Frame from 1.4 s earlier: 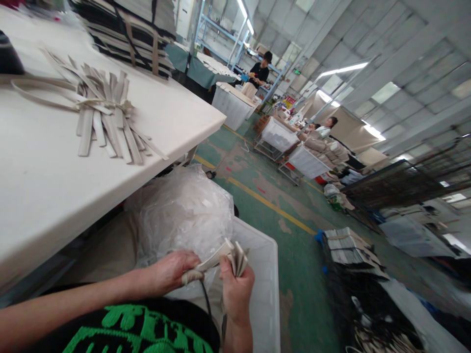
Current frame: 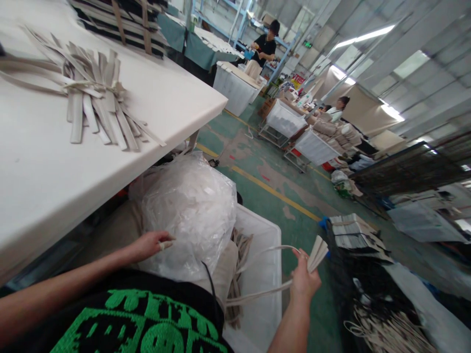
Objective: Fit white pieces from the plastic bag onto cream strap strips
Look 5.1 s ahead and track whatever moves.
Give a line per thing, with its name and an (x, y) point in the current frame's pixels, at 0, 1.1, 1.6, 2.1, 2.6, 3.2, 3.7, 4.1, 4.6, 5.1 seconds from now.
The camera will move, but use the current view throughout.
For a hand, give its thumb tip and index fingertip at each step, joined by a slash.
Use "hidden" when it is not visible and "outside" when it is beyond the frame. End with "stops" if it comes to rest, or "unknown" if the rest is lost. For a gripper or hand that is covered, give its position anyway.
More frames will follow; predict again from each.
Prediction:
bunch of cream strap strips: (313, 260) (293, 274) (196, 221) (205, 202) (233, 189) (239, 187) (210, 221) (184, 237) (183, 230) (183, 232)
white sleeve piece: hidden hidden (173, 238) (180, 237) (196, 224) (196, 226) (163, 205) stops
left hand: (172, 243)/(175, 243) (176, 223)/(171, 228) (179, 246)/(174, 243) (179, 249)/(172, 257) (175, 247)/(169, 259) (170, 258)/(160, 264) (167, 208)/(163, 213) (166, 203)/(168, 205) (169, 209)/(170, 211) (166, 209)/(169, 210)
right hand: (302, 252)/(300, 250) (279, 263)/(266, 258) (181, 230)/(183, 242) (191, 211)/(191, 214) (217, 195)/(218, 198) (224, 189)/(225, 194) (209, 225)/(190, 239) (177, 245)/(171, 267) (175, 236)/(171, 256) (177, 238)/(172, 256)

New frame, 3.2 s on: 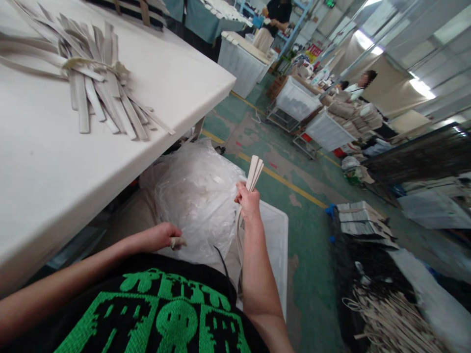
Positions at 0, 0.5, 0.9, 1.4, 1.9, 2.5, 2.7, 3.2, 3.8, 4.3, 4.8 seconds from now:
bunch of cream strap strips: (252, 177) (223, 212) (199, 227) (197, 220) (197, 222) (200, 221) (196, 222) (197, 222) (213, 221) (203, 216) (205, 219)
white sleeve piece: (210, 216) (176, 196) (176, 192) (177, 193) (174, 193) (171, 193) (172, 192) (178, 197) (157, 180) (165, 182) (175, 194)
left hand: (186, 245)/(177, 251) (180, 199)/(177, 203) (179, 194)/(181, 197) (183, 200)/(184, 202) (179, 200)/(183, 201) (176, 200)/(179, 199) (178, 198)/(180, 199) (187, 204)/(186, 208) (181, 201)/(177, 202) (189, 211)/(186, 212) (187, 210)/(188, 210)
right hand: (236, 180)/(237, 184) (223, 215)/(204, 228) (193, 235)/(188, 254) (190, 226)/(187, 244) (192, 228)/(188, 243) (194, 227)/(189, 241) (191, 230)/(187, 244) (191, 228)/(185, 239) (201, 222)/(200, 235) (196, 218)/(195, 230) (197, 220)/(195, 232)

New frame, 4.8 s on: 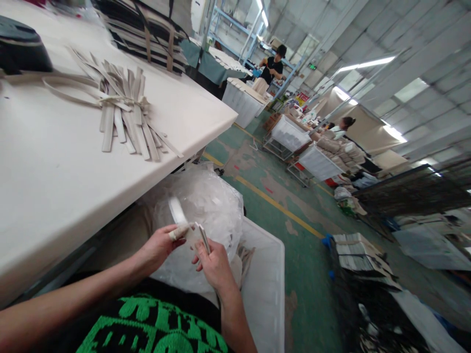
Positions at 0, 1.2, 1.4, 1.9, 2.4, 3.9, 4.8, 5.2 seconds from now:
bunch of cream strap strips: (205, 240) (214, 246) (210, 254) (201, 259) (198, 261) (245, 258) (227, 225) (205, 233)
white sleeve piece: (178, 213) (178, 219) (186, 244) (175, 249) (177, 252) (189, 252) (201, 290) (199, 291)
cream strap strip: (191, 235) (196, 245) (188, 247) (166, 241) (162, 238) (183, 247) (203, 242) (195, 244)
left hand: (189, 230)/(189, 230) (196, 239)/(195, 243) (189, 234)/(190, 234) (166, 233)/(162, 236) (176, 247)/(169, 247) (162, 221)/(168, 221) (202, 254)/(203, 265) (201, 233)/(206, 234)
right hand: (197, 240)/(193, 253) (204, 245)/(200, 259) (201, 253)/(199, 265) (196, 263)/(199, 277) (193, 263)/(195, 277) (230, 262)/(221, 265) (216, 227)/(205, 229) (196, 238)/(192, 249)

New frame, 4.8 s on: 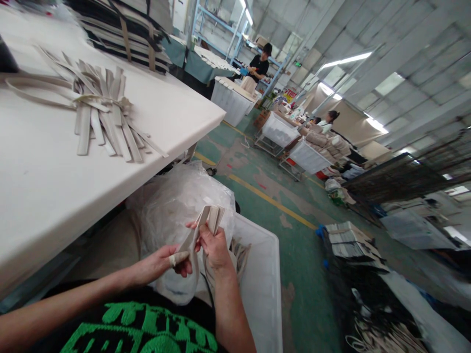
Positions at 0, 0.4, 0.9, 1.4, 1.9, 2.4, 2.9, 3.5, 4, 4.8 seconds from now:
bunch of cream strap strips: (213, 222) (192, 232) (172, 250) (171, 263) (333, 302) (334, 317) (335, 333) (314, 288) (289, 324) (228, 262)
white sleeve piece: (188, 289) (185, 290) (174, 291) (176, 287) (285, 287) (306, 286) (329, 286) (296, 258) hidden hidden
cream strap strip: (190, 241) (180, 244) (168, 229) (170, 231) (340, 281) (348, 293) (357, 305) (327, 278) hidden hidden
left hand: (189, 253)/(191, 265) (185, 232)/(192, 232) (169, 215)/(177, 221) (171, 213)/(179, 215) (182, 228)/(185, 228) (180, 233)/(184, 232) (181, 239)/(184, 237) (177, 240)/(181, 238) (166, 237)/(171, 234) (165, 231)/(169, 227)
right hand: (202, 225)/(191, 228) (181, 237)/(179, 250) (164, 255)/(174, 266) (170, 267)/(168, 269) (320, 280)/(312, 280) unknown

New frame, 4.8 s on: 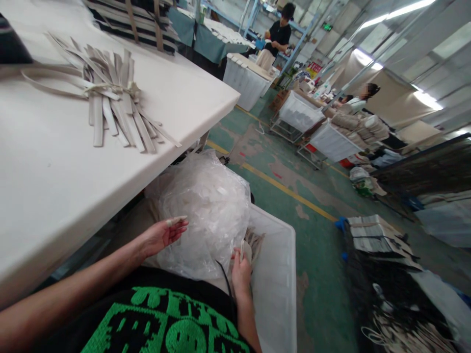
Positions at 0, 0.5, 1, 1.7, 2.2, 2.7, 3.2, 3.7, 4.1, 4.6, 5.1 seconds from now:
bunch of cream strap strips: (243, 252) (238, 252) (227, 270) (227, 269) (244, 254) (240, 249) (245, 246) (190, 215) (204, 206) (209, 201) (200, 220)
white sleeve piece: hidden hidden hidden hidden hidden hidden (181, 231) (183, 225) (192, 215) (193, 220) (188, 215)
left hand: (181, 221)/(185, 218) (182, 224)/(186, 222) (175, 226)/(180, 224) (148, 231)/(157, 227) (176, 214)/(178, 212) (193, 207)/(193, 210) (168, 218)/(166, 226) (182, 246)/(181, 250) (188, 228)/(188, 226) (192, 242)/(187, 248) (192, 233)/(188, 238)
right hand: (238, 250)/(233, 253) (235, 249)/(230, 256) (218, 275)/(221, 273) (216, 278)/(218, 278) (239, 254)/(232, 257) (237, 251)/(232, 254) (240, 243)/(231, 246) (182, 223)/(187, 229) (193, 214)/(195, 221) (197, 207)/(198, 214) (188, 226)/(191, 231)

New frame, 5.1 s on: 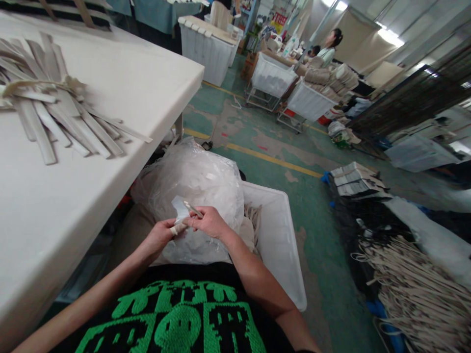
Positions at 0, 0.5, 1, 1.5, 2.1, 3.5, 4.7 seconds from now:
bunch of cream strap strips: (194, 211) (215, 205) (198, 207) (202, 199) (191, 223) (206, 234) (228, 237)
white sleeve piece: (180, 209) (182, 223) (186, 219) (189, 216) (174, 199) (161, 200) (171, 190)
left hand: (189, 225)/(188, 229) (189, 225)/(186, 236) (191, 233)/(191, 240) (193, 236)/(192, 240) (182, 200)/(182, 204) (178, 209)/(179, 212) (196, 215)/(213, 212)
right hand: (184, 220)/(188, 223) (203, 208)/(204, 219) (187, 217)/(192, 219) (192, 206)/(193, 208) (183, 234)/(180, 245) (200, 237)/(195, 246) (221, 230)/(217, 242)

